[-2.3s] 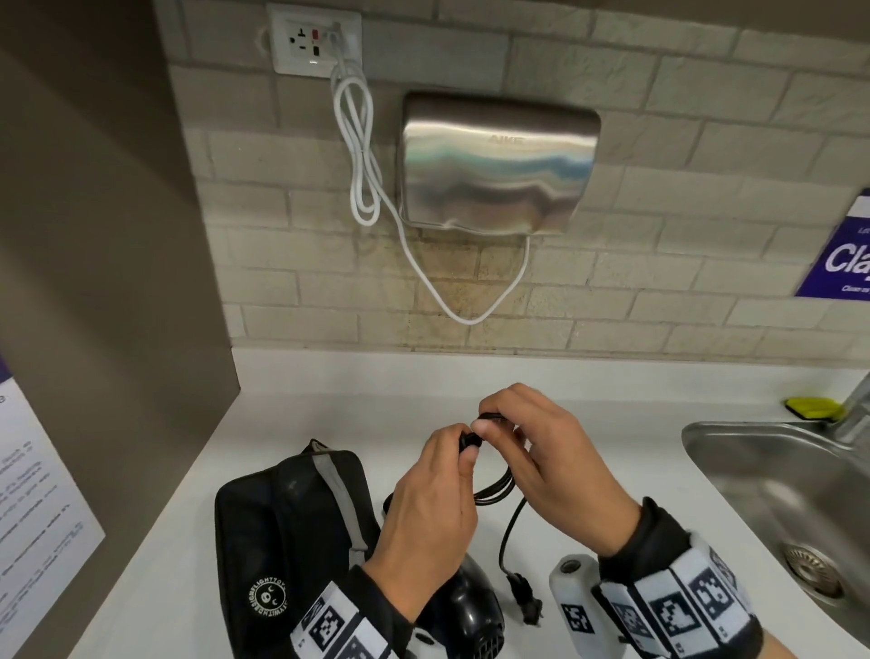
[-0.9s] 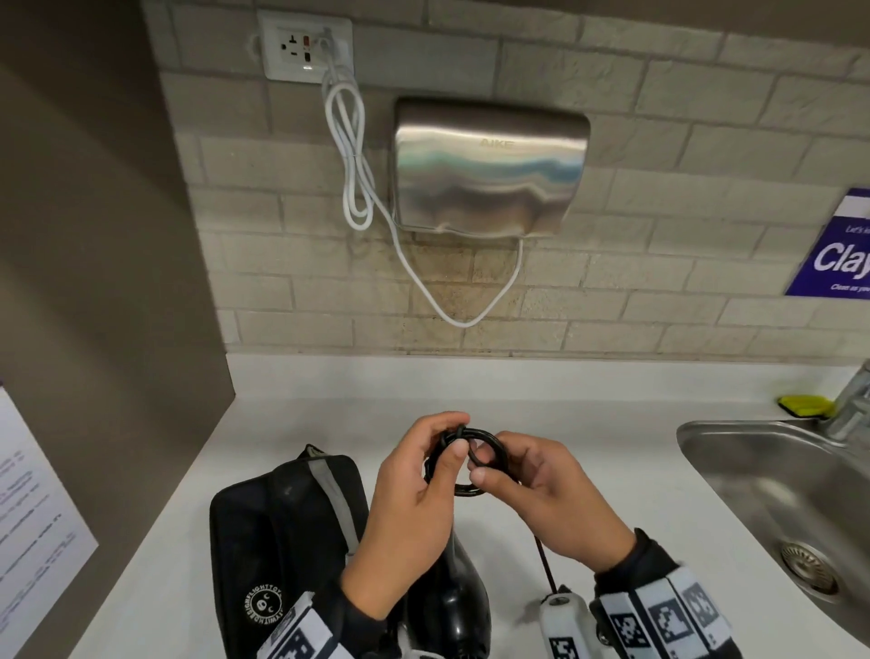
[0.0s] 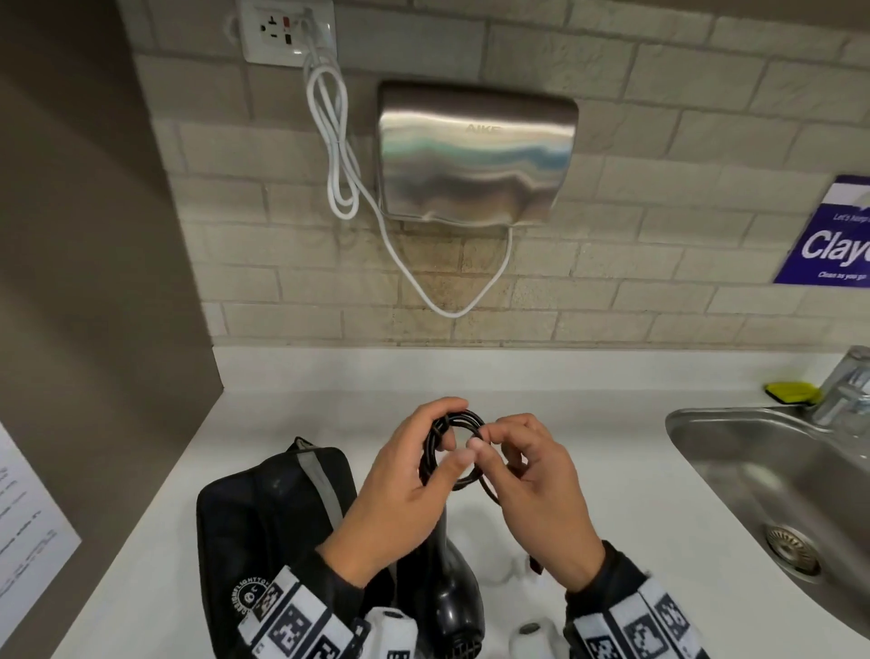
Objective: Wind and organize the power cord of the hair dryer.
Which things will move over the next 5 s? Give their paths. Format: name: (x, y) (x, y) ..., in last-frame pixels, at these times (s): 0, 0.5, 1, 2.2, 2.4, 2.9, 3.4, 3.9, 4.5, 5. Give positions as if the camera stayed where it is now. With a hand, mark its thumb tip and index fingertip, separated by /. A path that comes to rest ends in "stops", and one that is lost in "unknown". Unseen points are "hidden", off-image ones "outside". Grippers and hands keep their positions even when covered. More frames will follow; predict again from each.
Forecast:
black hair dryer with power cord: (443, 568) (432, 559) (437, 559) (434, 561) (434, 558) (447, 561) (452, 556) (439, 554) (436, 544) (435, 553)
left hand: (476, 448)/(471, 402) (476, 476)/(479, 418) (474, 475)/(480, 417) (453, 437)/(457, 418) (444, 432)/(453, 417) (466, 438)/(475, 413) (459, 433)/(468, 403) (456, 422)/(464, 405) (448, 408)/(458, 398) (455, 411)/(462, 383)
right hand: (471, 444)/(470, 443) (484, 434)/(482, 463) (505, 452)/(517, 464) (578, 401)/(559, 421) (578, 420)/(560, 418) (493, 410)/(488, 409) (453, 454)/(442, 433) (458, 463)/(470, 441) (466, 447)/(458, 449) (525, 427)/(532, 466)

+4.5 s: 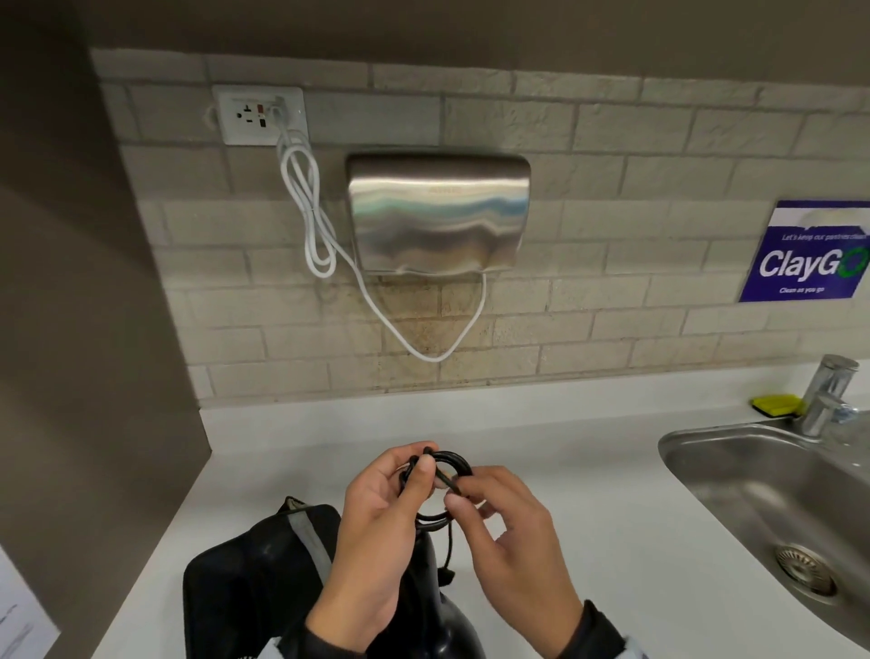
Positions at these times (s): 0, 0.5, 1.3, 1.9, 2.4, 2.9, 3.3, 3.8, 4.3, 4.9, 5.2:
black hair dryer with power cord: (426, 602) (423, 612) (418, 596) (409, 575) (444, 511) (439, 513) (423, 507) (417, 535) (415, 538) (408, 581) (408, 582)
left hand: (429, 457)/(439, 446) (437, 460)/(441, 431) (471, 529)/(450, 441) (452, 583)/(451, 453) (479, 508)/(464, 465) (446, 473)/(443, 457) (428, 464)/(422, 447) (428, 445)/(424, 440) (419, 451)/(428, 440) (425, 452)/(434, 431) (436, 489)/(432, 430)
right hand: (450, 496)/(442, 499) (501, 472)/(514, 511) (506, 440)/(467, 437) (524, 426)/(511, 461) (510, 417)/(496, 447) (478, 432)/(460, 425) (425, 503)/(427, 493) (423, 506)/(437, 473) (442, 495)/(449, 505) (494, 471)/(457, 461) (474, 470)/(450, 442)

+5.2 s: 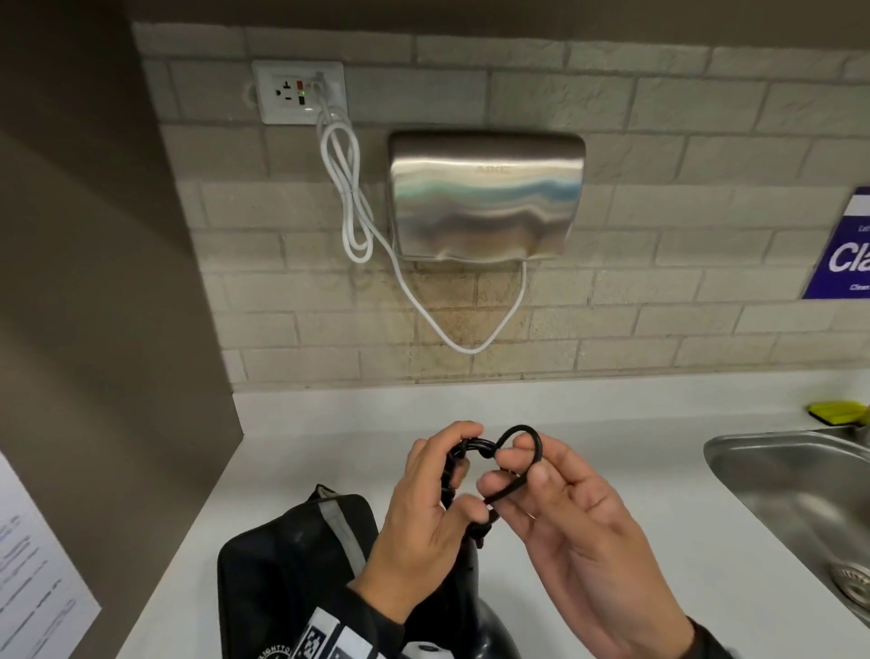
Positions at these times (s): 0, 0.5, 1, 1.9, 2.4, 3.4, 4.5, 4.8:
black hair dryer with power cord: (459, 591) (458, 604) (459, 611) (456, 612) (467, 626) (464, 620) (476, 613) (475, 610)
left hand: (488, 492)/(481, 427) (524, 543)/(487, 433) (534, 524)/(490, 421) (472, 464)/(482, 431) (498, 476)/(501, 447) (471, 450)/(461, 415) (512, 533)/(478, 424) (511, 518)/(485, 426)
right hand: (537, 475)/(503, 441) (534, 423)/(508, 417) (531, 405)/(501, 403) (580, 446)/(552, 456) (553, 430)/(545, 444) (482, 494)/(476, 485) (506, 485)/(507, 489) (507, 484)/(506, 497)

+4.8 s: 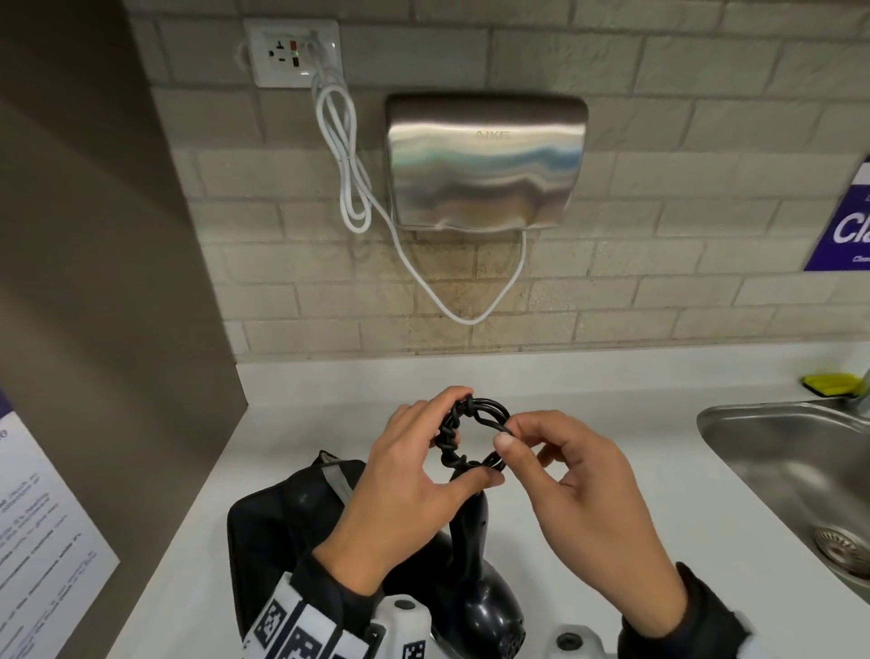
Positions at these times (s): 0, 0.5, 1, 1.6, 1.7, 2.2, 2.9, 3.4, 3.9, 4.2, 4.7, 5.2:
black hair dryer with power cord: (468, 557) (461, 553) (460, 559) (464, 572) (465, 568) (454, 558) (457, 562) (459, 573) (463, 573) (465, 574) (463, 570) (465, 567)
left hand: (504, 475)/(480, 389) (495, 474)/(481, 397) (487, 483)/(473, 404) (499, 457)/(484, 433) (495, 449)/(481, 429) (454, 411)/(440, 411) (451, 416)/(442, 412) (464, 434)/(453, 429) (453, 419)/(444, 422) (460, 415)/(447, 417) (453, 411)/(439, 407) (454, 416)/(470, 413)
right hand: (500, 443)/(499, 455) (521, 411)/(540, 451) (566, 383)/(561, 402) (524, 372)/(515, 388) (509, 391)/(497, 403) (474, 490)/(460, 484) (500, 416)/(487, 418) (463, 447)/(443, 447) (476, 471)/(449, 461) (485, 520)/(468, 470) (464, 519)/(464, 502) (513, 481)/(495, 487)

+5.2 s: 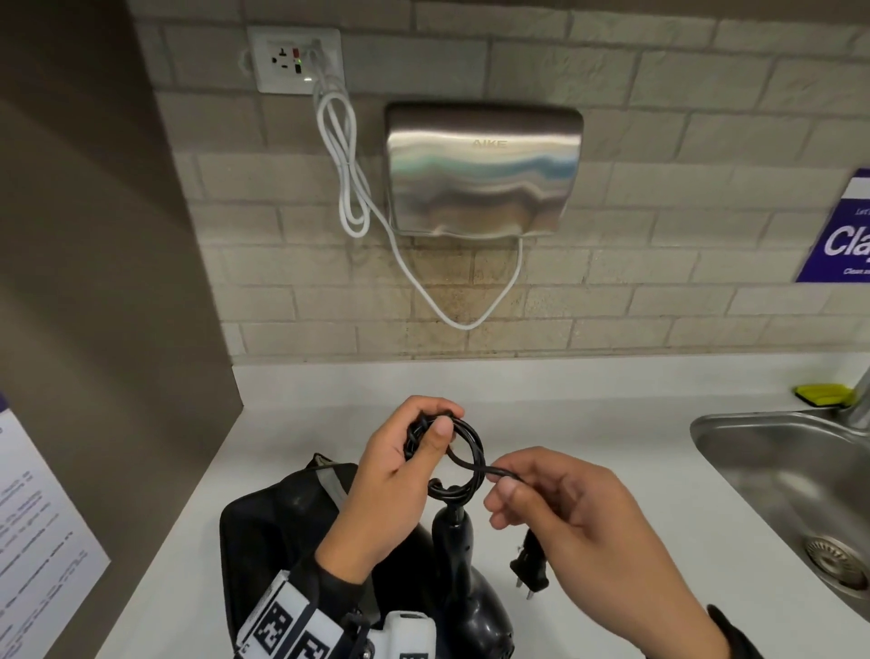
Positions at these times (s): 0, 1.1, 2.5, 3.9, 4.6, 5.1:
black hair dryer with power cord: (455, 569) (457, 570) (466, 589) (455, 597) (468, 590) (473, 587)
left hand: (447, 420)/(463, 417) (472, 434)/(465, 423) (477, 450)/(476, 436) (461, 431)/(448, 432) (463, 444)/(476, 450) (495, 470)/(476, 450)
right hand: (504, 485)/(487, 490) (490, 423)/(470, 405) (499, 469)/(453, 485) (452, 552)/(456, 524) (593, 505)/(581, 461) (600, 417)/(580, 404)

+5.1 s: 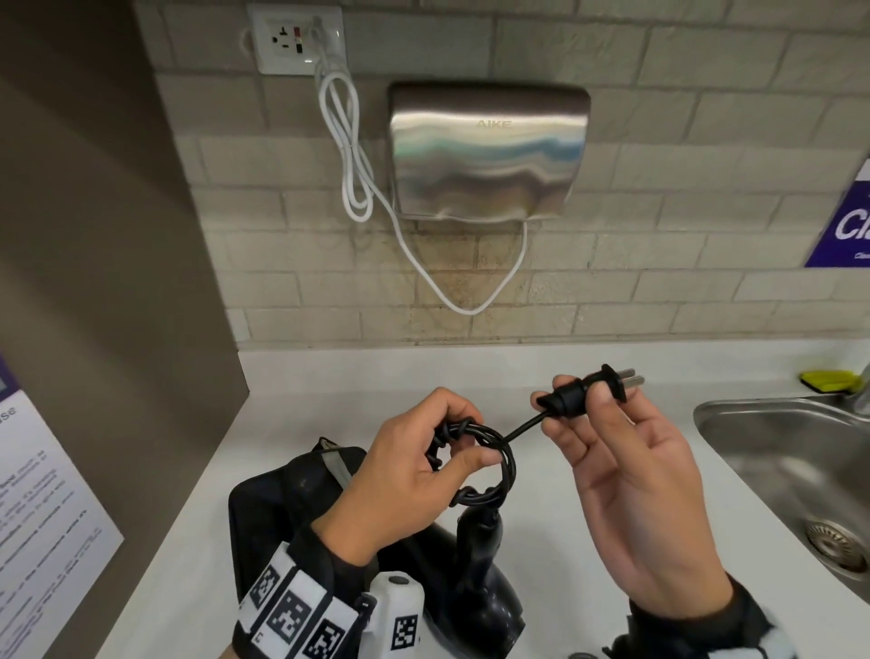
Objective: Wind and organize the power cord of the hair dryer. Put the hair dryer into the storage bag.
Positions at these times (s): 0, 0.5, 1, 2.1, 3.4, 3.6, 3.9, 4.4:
black hair dryer with power cord: (476, 561) (473, 563) (461, 558) (471, 566) (475, 579) (464, 574) (468, 576) (545, 498)
left hand: (497, 450)/(479, 430) (481, 438)/(464, 443) (458, 424)/(448, 434) (464, 426)/(452, 434) (472, 434)/(486, 421) (456, 436)/(471, 432) (476, 451)/(489, 450) (413, 534)/(426, 511)
right hand: (602, 397)/(583, 384) (568, 382)/(560, 382) (518, 424)/(493, 430) (490, 433)/(468, 427) (502, 474)/(462, 488) (527, 518)/(520, 621) (482, 546)/(413, 623) (524, 500)/(497, 503)

